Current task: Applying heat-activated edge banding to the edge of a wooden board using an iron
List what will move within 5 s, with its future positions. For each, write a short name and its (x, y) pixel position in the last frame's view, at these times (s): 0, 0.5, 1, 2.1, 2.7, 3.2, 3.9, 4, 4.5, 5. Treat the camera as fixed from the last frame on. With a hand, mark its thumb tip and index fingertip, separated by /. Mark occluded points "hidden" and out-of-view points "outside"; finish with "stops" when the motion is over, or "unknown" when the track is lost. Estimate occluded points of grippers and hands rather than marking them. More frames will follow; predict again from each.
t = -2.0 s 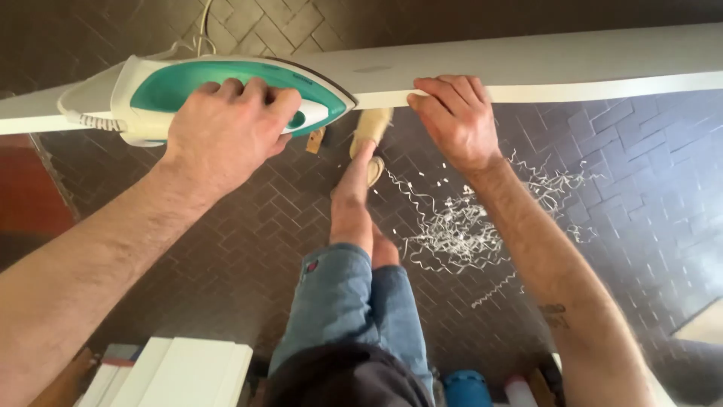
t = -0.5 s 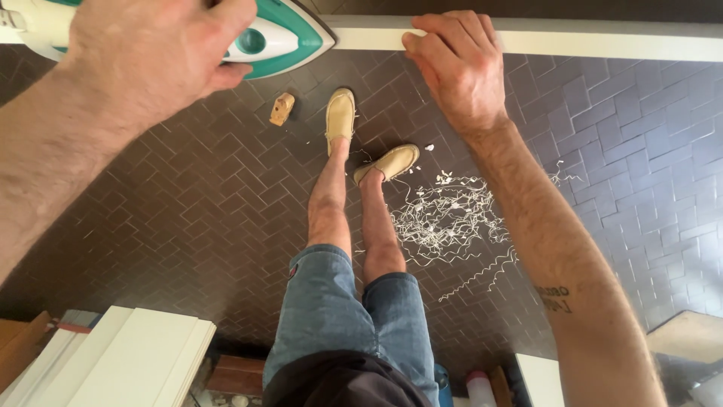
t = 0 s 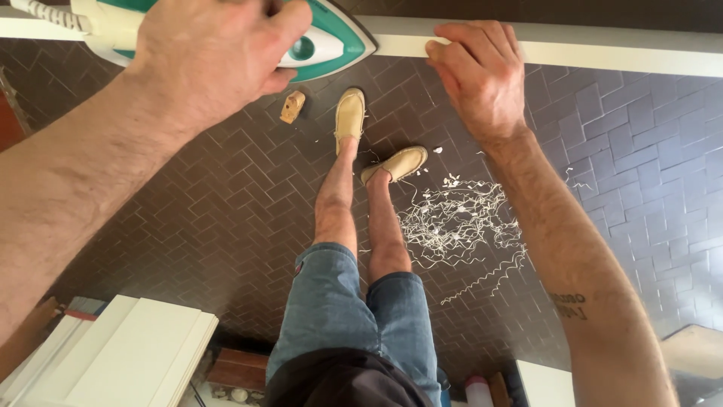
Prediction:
teal and white iron: (220, 31) (227, 21) (247, 21) (288, 19) (323, 21) (351, 11) outside outside outside outside
white edge banding strip: (404, 46) (418, 41) (417, 42) (473, 43) (504, 43) (523, 33) (590, 7) (594, 8) (628, 21) (667, 22)
left hand: (276, 79)/(274, 26) (298, 75)/(292, 19) (296, 33)/(312, 12) (358, 79)/(355, 16) (374, 72)/(381, 20) (406, 73)/(411, 9) (434, 53)/outside (443, 53)/outside (480, 63)/(502, 6) (514, 64)/(546, 5)
right hand: (426, 46)/(437, 51) (443, 44)/(449, 47) (433, 33)/(441, 53) (494, 44)/(504, 51) (534, 35)/(538, 50) (543, 27)/(550, 40) (629, 8)/(615, 13) (625, 6)/(619, 14) (652, 17)/(654, 29) (698, 13)/(699, 29)

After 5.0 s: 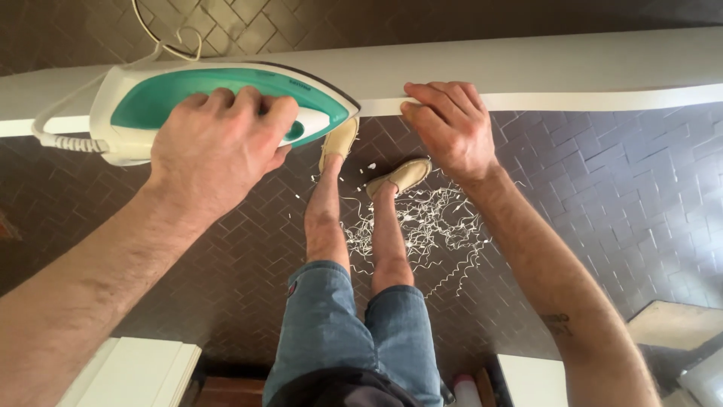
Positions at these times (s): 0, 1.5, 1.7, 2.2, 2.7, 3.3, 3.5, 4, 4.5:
teal and white iron: (217, 113) (298, 106) (307, 105) (333, 107) (367, 106) (407, 108) (418, 111) (439, 103) (447, 101)
white edge banding strip: (384, 107) (455, 104) (466, 102) (483, 105) (507, 105) (538, 106) (545, 108) (557, 102) (580, 96)
left hand: (279, 148)/(261, 116) (345, 139)/(343, 109) (357, 139)/(354, 109) (377, 140)/(380, 111) (401, 129)/(413, 109) (432, 125)/(454, 110) (443, 131)/(466, 115) (480, 126)/(488, 113) (486, 146)/(491, 102)
right hand: (405, 99)/(409, 111) (478, 96)/(484, 103) (494, 95)/(500, 102) (501, 98)/(510, 106) (527, 99)/(534, 106) (557, 103)/(565, 107) (559, 103)/(569, 108) (564, 104)/(573, 102) (581, 106)/(600, 93)

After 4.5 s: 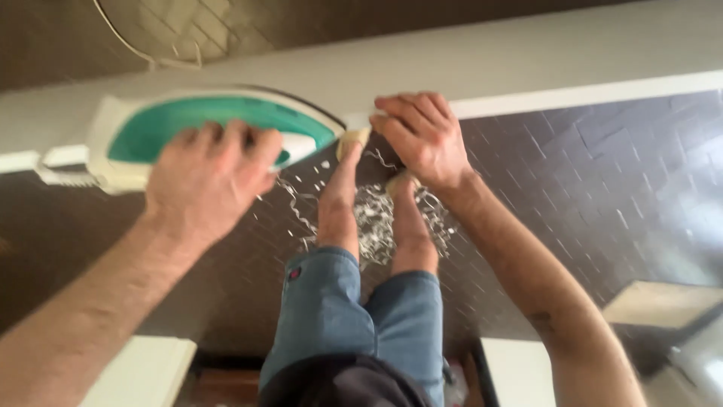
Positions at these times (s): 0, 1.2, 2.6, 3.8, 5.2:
teal and white iron: (209, 140) (249, 140) (315, 128) (378, 99) (435, 107)
white edge banding strip: (359, 121) (407, 125) (476, 113) (523, 90) (605, 91)
left hand: (278, 174)/(257, 137) (306, 177)/(294, 141) (358, 164)/(360, 127) (441, 107)/(428, 102) (469, 151)/(482, 111)
right hand: (365, 130)/(375, 117) (420, 124)/(429, 124) (498, 106)/(513, 116) (540, 82)/(549, 89) (634, 79)/(645, 92)

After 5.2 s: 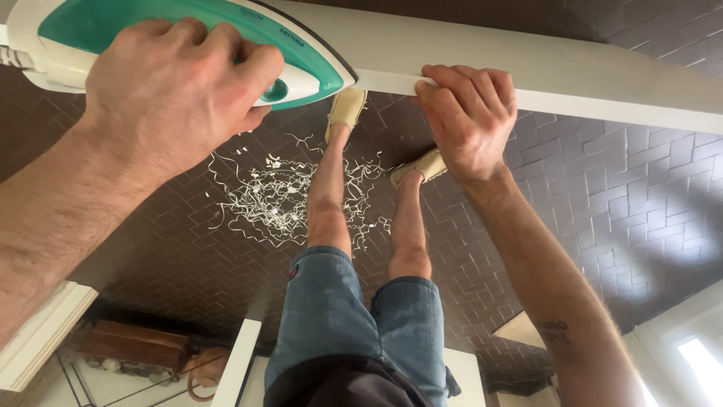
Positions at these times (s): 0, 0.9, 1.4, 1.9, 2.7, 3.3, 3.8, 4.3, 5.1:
teal and white iron: (175, 47) (231, 54) (266, 56) (297, 63) (351, 69) (371, 75) (391, 78) (418, 83) (437, 86)
white edge banding strip: (387, 83) (428, 90) (459, 94) (476, 99) (519, 105) (542, 109) (552, 110) (577, 113) (599, 115)
left hand: (249, 117)/(235, 68) (298, 119)/(291, 74) (325, 118)/(328, 77) (346, 123)/(358, 81) (391, 117)/(407, 91) (403, 135)/(431, 87) (423, 131)/(449, 90) (442, 135)/(474, 91) (469, 139)/(505, 83)
right hand: (416, 77)/(424, 93) (445, 89)/(459, 98) (479, 94)/(493, 101) (500, 91)/(501, 105) (547, 100)/(551, 112) (584, 101)/(583, 118) (590, 104)/(595, 120) (614, 112)/(622, 124) (626, 115)/(627, 126)

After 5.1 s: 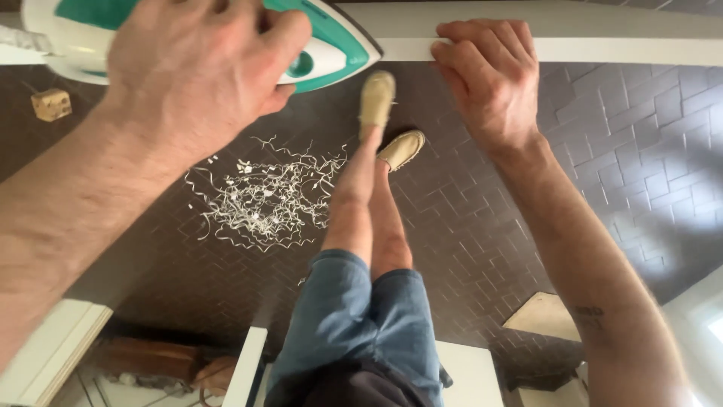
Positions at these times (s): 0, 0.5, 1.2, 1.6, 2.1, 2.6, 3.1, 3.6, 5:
teal and white iron: (194, 36) (214, 13) (289, 44) (326, 51) (352, 49) (378, 53) (414, 47) (431, 44) (521, 61)
white edge banding strip: (407, 49) (428, 37) (504, 48) (527, 50) (554, 50) (577, 51) (608, 50) (610, 56) (698, 55)
left hand: (283, 95)/(271, 24) (318, 82)/(294, 27) (343, 103)/(340, 43) (373, 92)/(370, 52) (405, 99)/(403, 45) (424, 97)/(433, 46) (457, 99)/(471, 42) (493, 73)/(502, 46) (547, 105)/(572, 55)
right hand: (432, 44)/(441, 57) (453, 32)/(458, 40) (565, 43)/(570, 51) (582, 43)/(587, 56) (611, 45)/(617, 54) (642, 47)/(650, 56) (669, 46)/(676, 56) (665, 50)/(675, 60) outside

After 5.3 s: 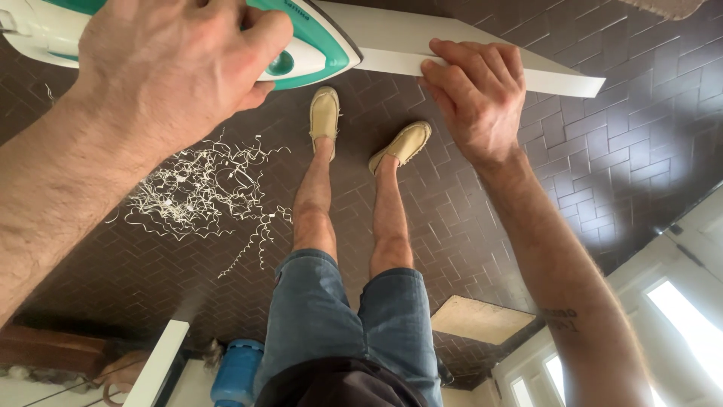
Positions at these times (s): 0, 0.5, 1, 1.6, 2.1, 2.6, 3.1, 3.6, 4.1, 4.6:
teal and white iron: (183, 34) (191, 28) (227, 29) (261, 31) (291, 33) (316, 32) (344, 30) (374, 27) (395, 38) (431, 47)
white edge banding strip: (390, 62) (404, 62) (435, 67) (456, 67) (481, 71) (502, 75) (527, 73) (538, 70) (557, 72) (569, 77)
left hand: (256, 88)/(235, 35) (273, 87)/(261, 41) (295, 85)/(295, 46) (320, 84)/(327, 50) (337, 74)/(353, 54) (362, 79)/(377, 56) (388, 70)/(403, 44) (400, 67)/(429, 46) (422, 77)/(452, 52) (457, 61)/(483, 62)
right hand: (418, 69)/(430, 70) (436, 70)/(446, 69) (472, 74)/(485, 76) (487, 73)/(500, 75) (516, 82)/(528, 80) (538, 82)/(548, 84) (563, 81)/(576, 80) (566, 73)/(583, 78) (583, 78)/(597, 82) (587, 80)/(602, 85)

